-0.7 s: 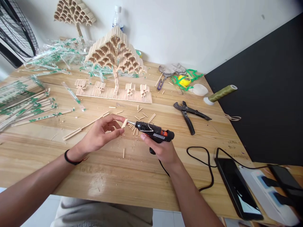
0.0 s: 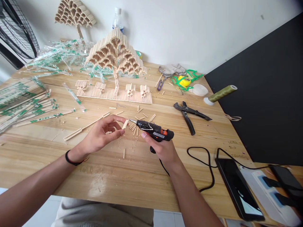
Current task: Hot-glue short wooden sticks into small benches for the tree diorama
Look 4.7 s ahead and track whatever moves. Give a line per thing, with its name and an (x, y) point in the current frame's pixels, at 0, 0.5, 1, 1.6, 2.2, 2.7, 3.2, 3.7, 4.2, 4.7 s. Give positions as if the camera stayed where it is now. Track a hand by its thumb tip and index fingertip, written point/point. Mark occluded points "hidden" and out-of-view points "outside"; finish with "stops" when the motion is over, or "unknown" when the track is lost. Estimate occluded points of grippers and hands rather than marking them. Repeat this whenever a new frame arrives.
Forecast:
black hot glue gun: (153, 131) (150, 125) (139, 124) (153, 129) (148, 131) (147, 131) (146, 132) (147, 131) stops
small panel of glued sticks: (125, 124) (123, 123) (123, 126) (126, 129) (129, 132) stops
left hand: (125, 131)/(127, 123) (123, 128)/(124, 122) (124, 131)/(123, 126) (127, 134)/(126, 127) (127, 137)/(129, 129) (128, 137)/(129, 129) (129, 138)/(129, 130) (128, 137)/(128, 128) (129, 138)/(129, 130) (128, 139)/(131, 131)
right hand: (142, 132)/(140, 133) (140, 129)/(144, 129) (131, 129)/(138, 129) (134, 133)/(137, 126) (131, 136)/(137, 129) (130, 137)/(138, 131) stops

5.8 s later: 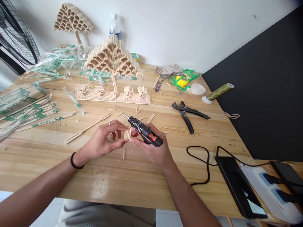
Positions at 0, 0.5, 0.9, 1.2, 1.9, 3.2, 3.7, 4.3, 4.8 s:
black hot glue gun: (144, 132) (155, 128) (150, 133) (149, 135) (149, 136) (150, 133) (151, 132) (143, 126) (136, 125)
small panel of glued sticks: (127, 134) (121, 124) (117, 119) (117, 120) stops
left hand: (129, 141)/(130, 133) (122, 130)/(122, 121) (117, 125)/(119, 118) (117, 126)/(118, 117) (116, 126)/(119, 119) (116, 127)/(119, 120) (115, 126)/(118, 119) (113, 123)/(116, 121) (115, 126)/(117, 123)
right hand: (128, 140)/(136, 132) (141, 130)/(144, 133) (137, 135)/(139, 139) (136, 138)/(136, 140) (135, 138)/(136, 141) (137, 135)/(136, 139) (137, 134)/(135, 137) (134, 129)/(139, 129) (131, 130)/(135, 127)

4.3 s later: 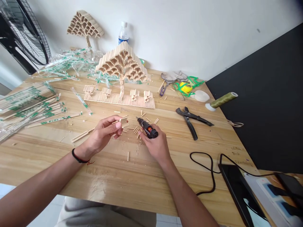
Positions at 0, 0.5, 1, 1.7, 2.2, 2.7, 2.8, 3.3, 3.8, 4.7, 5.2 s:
black hot glue gun: (148, 129) (141, 128) (155, 127) (153, 136) (153, 137) (153, 136) (154, 136) (154, 135) (153, 137) (156, 136) (156, 135)
small panel of glued sticks: (123, 122) (124, 124) (127, 124) (132, 130) (133, 131) stops
short wooden stick: hidden hidden (142, 127) (135, 132) (135, 133) (135, 133) (135, 132) (135, 133) hidden hidden hidden
left hand: (121, 124)/(124, 123) (124, 127)/(125, 125) (126, 131)/(127, 122) (131, 137)/(133, 126) (132, 140)/(135, 127) (132, 138)/(133, 127) (132, 139)/(133, 128) (133, 138)/(133, 128) (132, 139)/(133, 129) (133, 139)/(131, 131) (133, 140)/(131, 131)
right hand: (139, 131)/(144, 132) (136, 132)/(140, 130) (142, 129)/(146, 126) (135, 138)/(143, 134) (135, 138)/(143, 134) (135, 138)/(143, 133) (135, 139)/(144, 134) (135, 138)/(143, 132) (135, 138)/(143, 134) (138, 136)/(142, 133) (138, 136)/(143, 133)

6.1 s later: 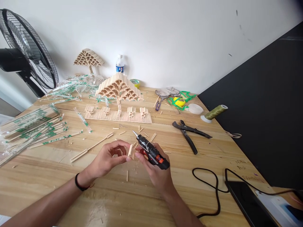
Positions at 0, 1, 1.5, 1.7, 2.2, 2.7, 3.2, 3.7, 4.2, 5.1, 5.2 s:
black hot glue gun: (152, 152) (153, 152) (153, 152) (152, 152) (152, 152) (154, 151) (153, 152) (153, 153) (158, 149) (154, 149) (153, 149)
right hand: (137, 152)/(140, 150) (138, 151)/(140, 150) (137, 152)/(139, 150) (137, 152)/(139, 150) (137, 152)/(140, 150) (138, 151)/(140, 150) (137, 152)/(140, 151) (138, 152)/(140, 150) (145, 146)/(146, 148) (140, 152)/(141, 153) (139, 152)/(141, 154)

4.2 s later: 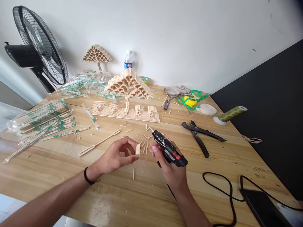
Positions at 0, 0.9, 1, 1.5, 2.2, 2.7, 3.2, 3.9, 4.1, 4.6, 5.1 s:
black hot glue gun: (168, 149) (163, 148) (162, 149) (159, 150) (159, 148) (161, 148) (159, 148) (156, 149) (157, 148) stops
small panel of glued sticks: (138, 150) (141, 151) (141, 151) (139, 151) (139, 150) (140, 154) stops
left hand: (140, 157)/(137, 149) (141, 157)/(140, 150) (141, 156)/(140, 150) (140, 157)/(140, 150) (141, 155)/(140, 148) (136, 148)/(134, 149) (135, 146)/(133, 149) (138, 151)/(134, 154) (138, 151)/(134, 154) (139, 152)/(132, 157) (138, 150)/(133, 156)
right hand: (154, 146)/(154, 147) (148, 151)/(149, 153) (148, 151)/(149, 153) (142, 155)/(143, 146) (142, 153)/(145, 150) (145, 155)/(145, 149) (143, 157)/(142, 151) (142, 156)/(145, 157) (143, 156)/(146, 156) (144, 156)/(146, 156) (145, 154)/(148, 157)

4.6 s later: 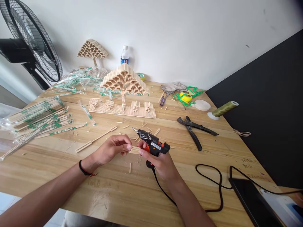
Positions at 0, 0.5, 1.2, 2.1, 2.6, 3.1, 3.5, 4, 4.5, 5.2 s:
small panel of glued sticks: (135, 150) (136, 149) (139, 146) (139, 146) (138, 147) (140, 142) (142, 140) (141, 141) (137, 143) (137, 143)
left hand: (135, 146)/(129, 151) (134, 144)/(129, 150) (132, 141)/(129, 146) (129, 138)/(126, 145) (137, 151)/(134, 154) (130, 140)/(127, 148) (128, 140)/(127, 145) (130, 140)/(129, 145) (135, 146)/(134, 137) (129, 138)/(128, 141)
right hand: (139, 149)/(141, 150) (140, 148)/(144, 150) (143, 146)/(147, 147) (142, 146)/(145, 145) (141, 147)/(143, 146) (143, 144)/(146, 144) (143, 143)/(146, 142) (143, 143)/(147, 142) (141, 145)/(145, 145) (141, 145)/(145, 145)

